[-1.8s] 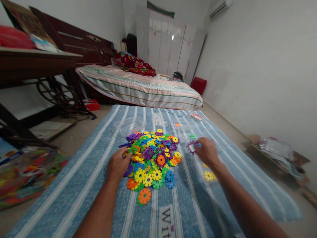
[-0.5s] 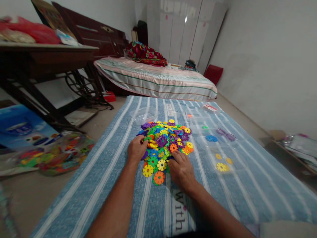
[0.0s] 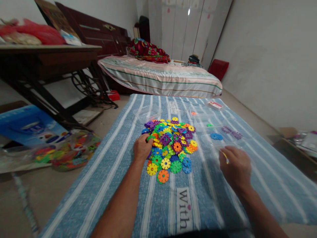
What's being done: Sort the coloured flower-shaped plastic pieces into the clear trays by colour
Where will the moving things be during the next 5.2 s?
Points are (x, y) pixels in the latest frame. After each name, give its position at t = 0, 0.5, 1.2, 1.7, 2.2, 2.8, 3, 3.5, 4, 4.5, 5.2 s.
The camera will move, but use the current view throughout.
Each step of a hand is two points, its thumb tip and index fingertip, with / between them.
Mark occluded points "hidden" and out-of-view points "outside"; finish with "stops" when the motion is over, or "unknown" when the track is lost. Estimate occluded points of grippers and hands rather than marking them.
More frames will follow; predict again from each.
yellow flower piece: (166, 163) (165, 163) (186, 154) (227, 154) stops
blue flower piece: (186, 162) (186, 162) (186, 162) (186, 162) (185, 160) (197, 147) (214, 131) (218, 135) stops
right hand: (220, 153)/(217, 153) (164, 169)/(166, 161) (192, 158)/(188, 159) (206, 160)/(204, 160) (186, 164)/(185, 163) (202, 145)/(202, 152) (213, 131)/(212, 135) (184, 173)/(186, 169) (186, 171)/(186, 170) (186, 172)/(186, 170) (189, 164)/(189, 170)

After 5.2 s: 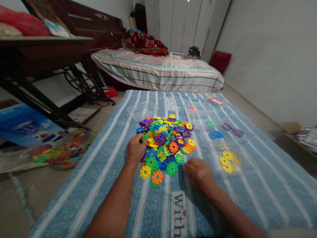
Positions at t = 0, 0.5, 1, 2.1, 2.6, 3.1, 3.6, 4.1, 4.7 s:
blue flower piece: (182, 166) (204, 136) (214, 134) stops
yellow flower piece: (191, 142) (191, 142) hidden (221, 155) (226, 154) hidden hidden hidden hidden
orange flower piece: (188, 149) (188, 149) (188, 149) (188, 149) (184, 150) (192, 127) (198, 109) stops
yellow flower piece: hidden hidden hidden hidden hidden (186, 150) (186, 150) (184, 150) (193, 149)
right hand: (186, 167)/(185, 173) (203, 137)/(203, 141) (191, 143)/(190, 145) (224, 145)/(223, 143) (185, 154)/(184, 154) (189, 141)/(189, 146) (189, 120)/(192, 122) (187, 156)/(184, 154) (190, 159)/(186, 163)

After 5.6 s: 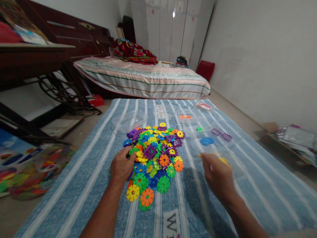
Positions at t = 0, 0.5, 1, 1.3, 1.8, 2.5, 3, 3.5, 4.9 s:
yellow flower piece: (200, 156) (211, 164) (211, 164) (211, 164) (211, 164) (211, 164) (211, 164) hidden hidden
orange flower piece: (178, 165) (177, 166) (181, 144) (183, 133) (185, 117) stops
orange flower piece: (164, 160) (164, 160) (164, 160) (164, 160) (164, 160) (162, 160) (163, 165) (212, 170) (209, 173)
purple square plastic piece: hidden hidden hidden hidden hidden hidden hidden (164, 164) (203, 141)
right hand: (202, 159)/(198, 158) (178, 171)/(177, 168) (182, 168)/(179, 171) (184, 147)/(183, 152) (179, 138)/(181, 142) (161, 165)/(163, 158) (163, 170)/(163, 160) (207, 171)/(210, 161) (206, 144)/(204, 147)

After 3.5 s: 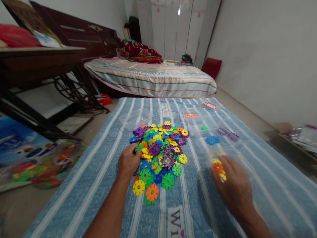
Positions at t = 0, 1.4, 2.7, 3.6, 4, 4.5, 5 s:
purple square plastic piece: (168, 161) (208, 139) (226, 132) (226, 132) (226, 132) hidden hidden
purple square plastic piece: hidden (171, 150) (173, 152) (232, 132) (232, 132) hidden hidden
purple square plastic piece: hidden hidden hidden (180, 142) (178, 146) (203, 133) (227, 126)
right hand: (212, 169)/(215, 159) (212, 142)/(209, 145) (176, 157)/(171, 146) (192, 145)/(191, 143) (177, 154)/(176, 154) (202, 138)/(202, 141) (223, 123)/(226, 126)

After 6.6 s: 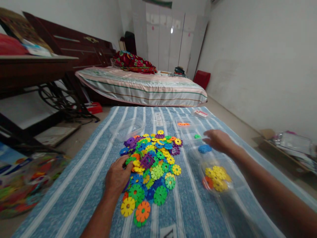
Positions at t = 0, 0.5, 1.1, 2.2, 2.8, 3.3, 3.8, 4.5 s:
purple square plastic piece: (201, 145) (225, 143) (225, 143) hidden hidden hidden hidden hidden
purple square plastic piece: (175, 151) (176, 152) (177, 155) (222, 143) (220, 141) (218, 141) (219, 144) (219, 144)

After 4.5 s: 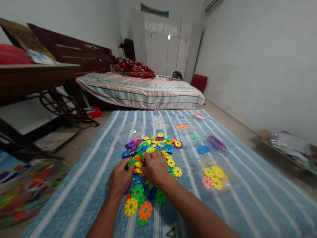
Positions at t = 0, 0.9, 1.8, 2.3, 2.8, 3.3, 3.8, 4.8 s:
purple square plastic piece: (145, 159) hidden (215, 145) (215, 145) hidden hidden hidden hidden
purple square plastic piece: hidden hidden (125, 186) (146, 187) (223, 144) (218, 147) stops
purple square plastic piece: hidden hidden hidden (133, 176) (133, 176) (133, 178) (137, 173) (215, 144)

